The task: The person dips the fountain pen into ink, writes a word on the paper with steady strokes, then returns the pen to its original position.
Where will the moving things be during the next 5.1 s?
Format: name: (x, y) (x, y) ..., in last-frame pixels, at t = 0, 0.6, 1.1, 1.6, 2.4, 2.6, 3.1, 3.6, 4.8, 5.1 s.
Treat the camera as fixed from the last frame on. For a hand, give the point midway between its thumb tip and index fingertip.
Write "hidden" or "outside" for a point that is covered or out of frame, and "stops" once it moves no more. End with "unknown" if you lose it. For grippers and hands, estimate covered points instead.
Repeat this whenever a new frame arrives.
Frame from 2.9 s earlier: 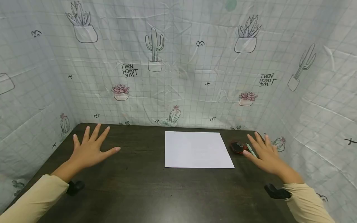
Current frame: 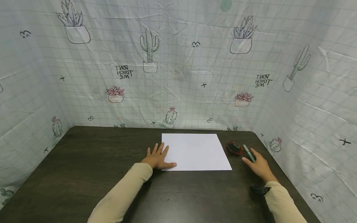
mint green fountain pen: (249, 154) (249, 153) (248, 153) (248, 151) (243, 151) (243, 152) (242, 151) (245, 150) (250, 151) (252, 150)
right hand: (252, 152) (254, 151) (255, 151) (255, 152) (248, 148) (247, 147) (248, 145) (248, 146) stops

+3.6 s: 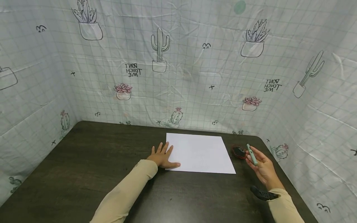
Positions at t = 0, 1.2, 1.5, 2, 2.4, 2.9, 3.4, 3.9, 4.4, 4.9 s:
mint green fountain pen: (252, 155) (257, 156) (259, 155) (261, 156) (260, 155) (256, 150) (252, 149) (249, 147) (251, 148) (253, 150)
right hand: (254, 151) (254, 152) (255, 152) (255, 152) (253, 151) (250, 149) (247, 149) (245, 149) (247, 149) (249, 152)

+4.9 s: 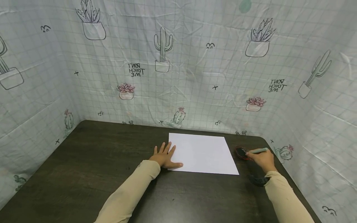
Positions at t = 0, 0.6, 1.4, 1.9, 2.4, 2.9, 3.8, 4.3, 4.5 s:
mint green fountain pen: (257, 151) (252, 147) (257, 148) (251, 149) (255, 150) (256, 153) (250, 149) (235, 143) (227, 142)
right hand: (253, 153) (248, 148) (253, 150) (248, 150) (251, 152) (252, 155) (246, 148) (228, 142) (221, 141)

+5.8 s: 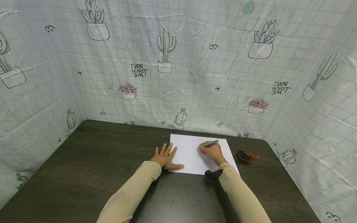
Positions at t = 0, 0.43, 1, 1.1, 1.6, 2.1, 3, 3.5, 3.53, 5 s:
mint green fountain pen: (209, 144) (208, 144) (207, 144) (207, 144) (210, 145) (216, 146) (221, 146) (215, 140) stops
right hand: (205, 146) (204, 147) (204, 147) (204, 147) (207, 147) (213, 148) (218, 148) (212, 141) stops

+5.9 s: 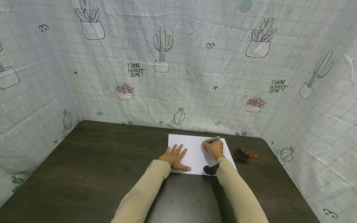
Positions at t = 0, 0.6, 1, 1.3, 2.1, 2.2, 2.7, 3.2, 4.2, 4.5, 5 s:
mint green fountain pen: (211, 140) (211, 141) (211, 144) (210, 147) (209, 151) (208, 151) (214, 148) (212, 148) (213, 150) (214, 152) (218, 155)
right hand: (211, 143) (211, 144) (210, 147) (209, 149) (206, 153) (206, 154) (209, 149) (209, 150) (211, 152) (213, 154) (215, 157)

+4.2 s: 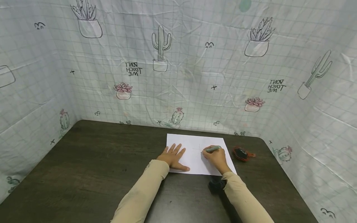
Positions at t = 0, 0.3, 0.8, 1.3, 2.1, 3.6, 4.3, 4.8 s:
mint green fountain pen: (211, 149) (213, 152) (217, 154) (219, 156) (219, 152) (261, 160) (255, 158) (253, 158)
right hand: (210, 151) (212, 153) (214, 156) (216, 158) (216, 154) (259, 152) (264, 147) (266, 147)

